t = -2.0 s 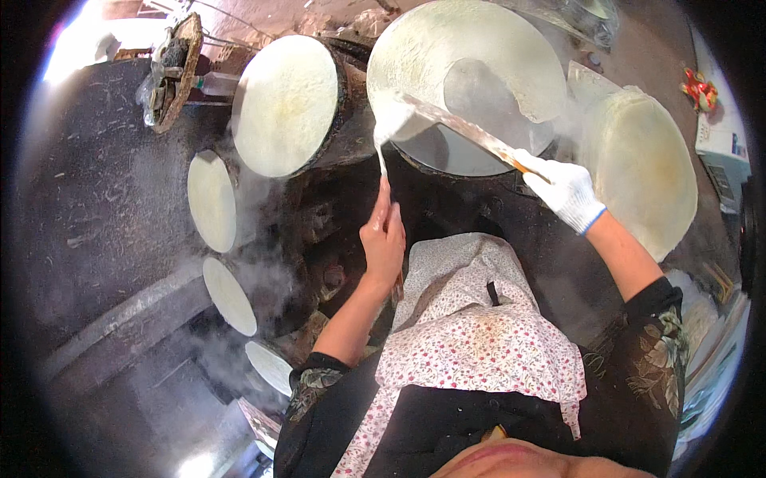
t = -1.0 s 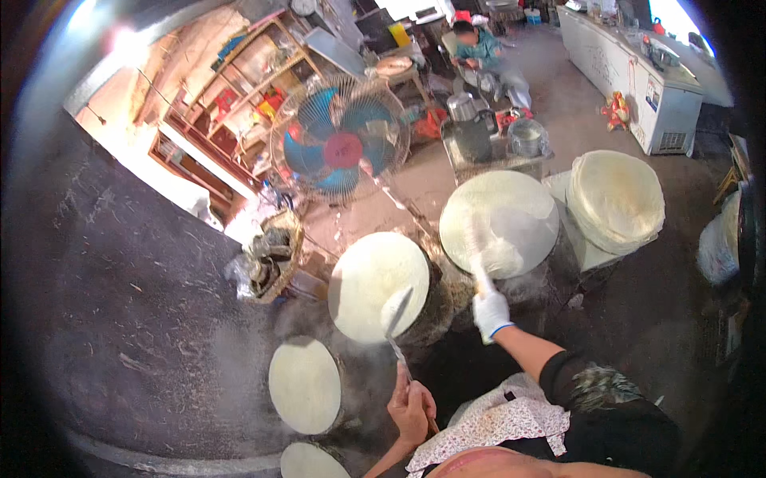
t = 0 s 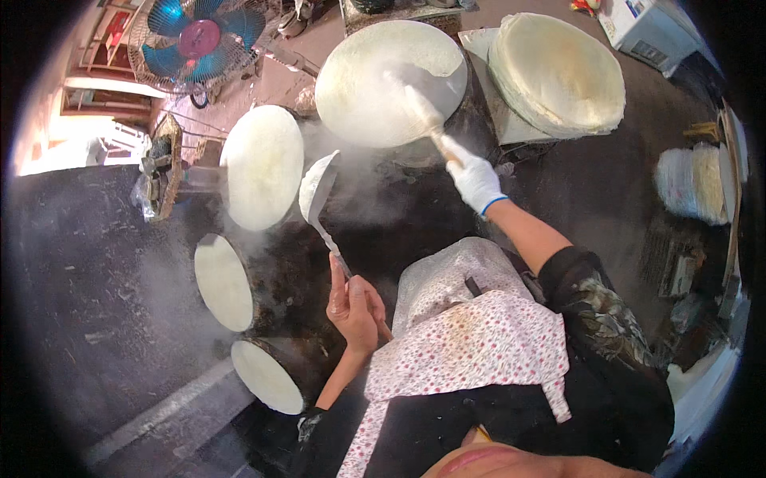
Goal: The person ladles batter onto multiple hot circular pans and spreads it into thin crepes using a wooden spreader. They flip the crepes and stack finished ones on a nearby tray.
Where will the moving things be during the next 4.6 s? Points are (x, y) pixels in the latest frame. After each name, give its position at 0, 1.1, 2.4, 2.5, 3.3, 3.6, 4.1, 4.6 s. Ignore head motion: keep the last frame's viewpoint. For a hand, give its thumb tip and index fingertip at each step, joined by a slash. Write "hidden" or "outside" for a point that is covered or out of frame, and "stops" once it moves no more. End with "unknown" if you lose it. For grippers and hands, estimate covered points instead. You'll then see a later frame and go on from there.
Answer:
metal ladle with wooden handle: (332, 245) (355, 235) (338, 243) (338, 244) (317, 124) (349, 140) (334, 160) (330, 243)
long flat spreader with wooden handle: (429, 122) (455, 87) (445, 107) (409, 95) (439, 122) (430, 95) (439, 95) (414, 135)
left hand: (355, 280)/(330, 252) (387, 273)/(358, 246) (360, 277)/(340, 255) (358, 278)/(338, 257) (326, 143)/(315, 126) (352, 147)/(347, 137) (329, 160)/(329, 147) (329, 253)/(325, 233)
right hand: (443, 163)/(439, 139) (468, 131)/(463, 110) (457, 128)/(463, 113) (441, 132)/(441, 117) (463, 143)/(457, 125) (459, 133)/(454, 117) (460, 111)/(450, 104) (456, 147)/(448, 135)

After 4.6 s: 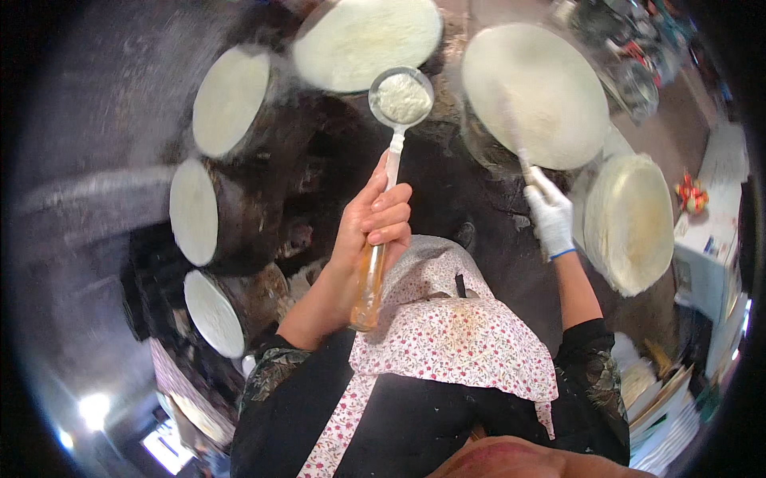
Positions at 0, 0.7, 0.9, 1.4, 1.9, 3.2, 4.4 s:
metal ladle with wooden handle: (393, 165) (256, 271) (255, 290) (269, 331) (320, 413) (330, 428) (298, 418)
long flat spreader with wooden handle: (517, 141) (337, 160) (322, 141) (331, 111) (258, 329) (244, 366) (189, 253)
thin round crepe: (249, 364) (249, 364) (249, 364) (249, 364) (249, 364) (284, 393) (220, 309)
left hand: (383, 172)/(396, 151) (250, 292)/(255, 266) (257, 314)/(254, 289) (276, 346)/(268, 325) (330, 421)/(319, 412) (342, 435)/(333, 431) (310, 427)/(302, 425)
right hand: (537, 185)/(539, 170) (391, 185)/(385, 170) (371, 124)/(374, 122) (370, 90)/(369, 86) (292, 316)/(297, 316) (252, 361)/(253, 353) (202, 265)/(207, 251)

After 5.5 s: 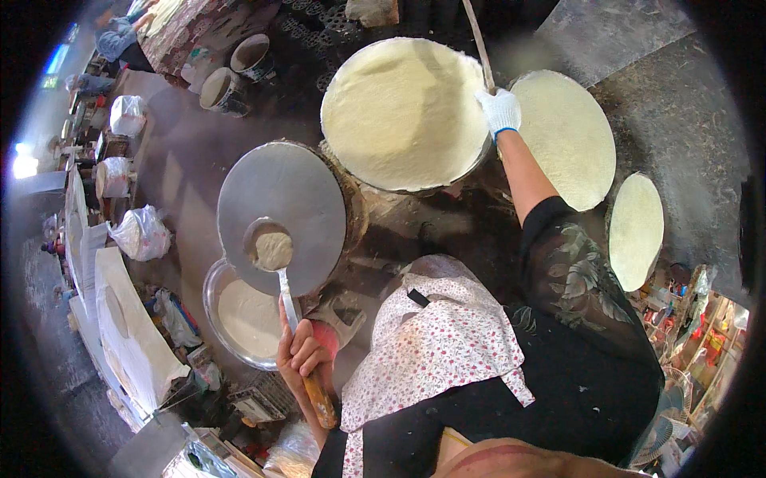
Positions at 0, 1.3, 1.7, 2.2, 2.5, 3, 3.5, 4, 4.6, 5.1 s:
metal ladle with wooden handle: (287, 299) (314, 273) (256, 292) (226, 313) (187, 346) (221, 375) (168, 409) (156, 447) (157, 415) (148, 288)
long flat spreader with wooden handle: (481, 50) (526, 395) (447, 352) (414, 266) (182, 283) (200, 357) (177, 396) (136, 434) (113, 333) (152, 220)
thin round crepe: (406, 114) (515, 458) (481, 408) (481, 426) hidden hidden hidden hidden hidden hidden
thin round crepe: hidden (516, 418) (478, 375) hidden hidden hidden hidden hidden hidden hidden
left hand: (283, 329)/(284, 295) (269, 268)/(305, 274) (222, 295)/(219, 306) (209, 331)/(224, 306) (189, 360)/(185, 344) (231, 378)/(223, 374) (171, 408)/(175, 414) (160, 450)/(164, 454) (157, 417)/(153, 408) (152, 301)/(149, 286)
right hand: (473, 88)/(486, 96) (494, 438)/(500, 440) (435, 393)/(442, 393) (416, 342)/(441, 319) (249, 325)/(230, 296) (215, 358)/(213, 348) (193, 403)/(190, 389) (159, 436)/(142, 427) (145, 348)/(134, 329) (190, 255)/(182, 229)

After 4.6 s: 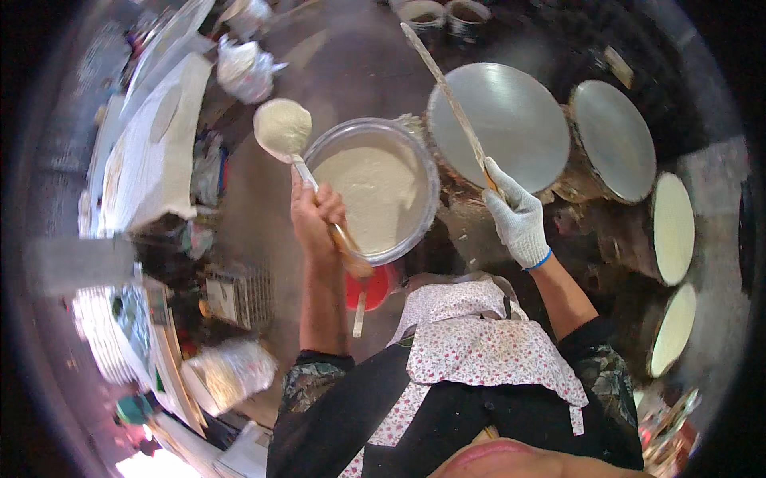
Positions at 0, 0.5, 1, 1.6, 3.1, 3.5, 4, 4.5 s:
metal ladle with wooden handle: (304, 173) (490, 142) (504, 141) (431, 157) (412, 209) (436, 226) (455, 237) (456, 239)
long flat spreader with wooden handle: (455, 108) (571, 165) (553, 179) (535, 165) (488, 131) (486, 131) (502, 125) (468, 146)
left hand: (312, 180)/(304, 159) (484, 154)/(487, 139) (500, 162)/(504, 145) (438, 187)/(430, 164) (425, 250)/(411, 224) (454, 259)/(436, 234) (473, 264)/(453, 243) (478, 264)/(457, 247)
right hand: (489, 195)/(491, 162) (565, 229)/(568, 201) (551, 235)/(558, 219) (525, 198)/(532, 186) (508, 168)/(510, 152) (510, 165)/(508, 153) (517, 156)/(512, 144) (508, 168)/(499, 157)

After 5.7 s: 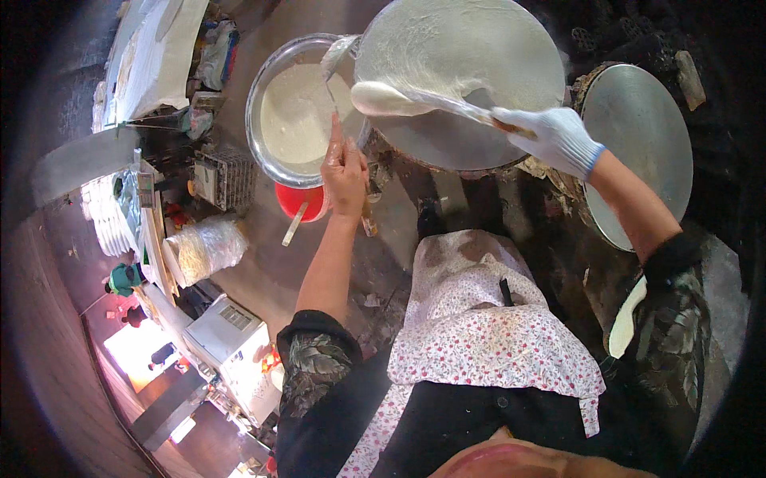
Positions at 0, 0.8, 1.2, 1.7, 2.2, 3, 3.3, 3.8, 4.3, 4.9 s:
metal ladle with wooden handle: (334, 108) (192, 206) (191, 226) (231, 207) (271, 194) (307, 204) (329, 201) (352, 149) (384, 164) (335, 194)
long flat spreader with wooden handle: (461, 109) (464, 108) (428, 122) (462, 145) (467, 134) (478, 99) (516, 154) (483, 121) (521, 144) (453, 170)
left hand: (353, 145)/(337, 118) (268, 256)/(223, 209) (217, 263)/(221, 219) (250, 233)/(263, 226) (280, 221)/(297, 223) (316, 240)/(335, 242) (331, 238)/(349, 237) (343, 182)/(371, 156) (387, 171)/(400, 166) (313, 203)/(347, 192)
right hand: (505, 126)/(494, 107) (481, 190)/(489, 150) (414, 173)/(425, 139) (438, 182)/(453, 153) (450, 200)/(461, 174) (487, 177)/(494, 151) (482, 209)/(500, 192) (489, 178)/(497, 153) (501, 209)/(516, 192) (468, 228)/(480, 208)

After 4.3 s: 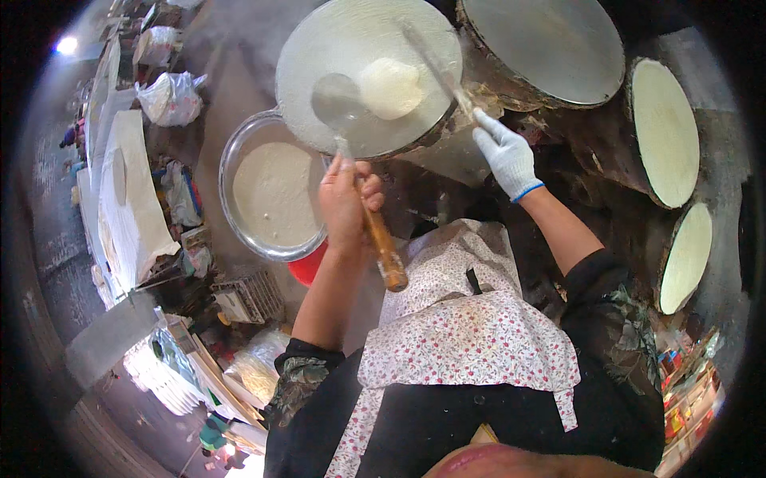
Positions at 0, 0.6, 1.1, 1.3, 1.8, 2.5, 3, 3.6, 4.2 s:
metal ladle with wooden handle: (345, 155) (315, 194) (287, 102) (349, 56) (492, 72) outside (382, 70) (365, 82) (370, 80)
long flat spreader with wooden handle: (440, 74) (409, 135) (377, 84) (345, 156) (548, 126) (537, 91) (554, 113) (514, 52) (496, 36)
left hand: (351, 158)/(358, 148) (302, 214)/(323, 186) (263, 126)/(311, 90) (313, 63)/(370, 44) (490, 75)/(500, 73) (427, 6)/outside (367, 101)/(372, 73) (355, 121)/(362, 88) (365, 122)/(365, 90)
right hand: (469, 134)/(469, 114) (456, 171)/(455, 150) (392, 159)/(384, 132) (398, 180)/(381, 153) (520, 196)/(538, 170) (509, 139)/(527, 129) (515, 125)/(531, 117) (510, 96)/(517, 89) (496, 88)/(505, 76)

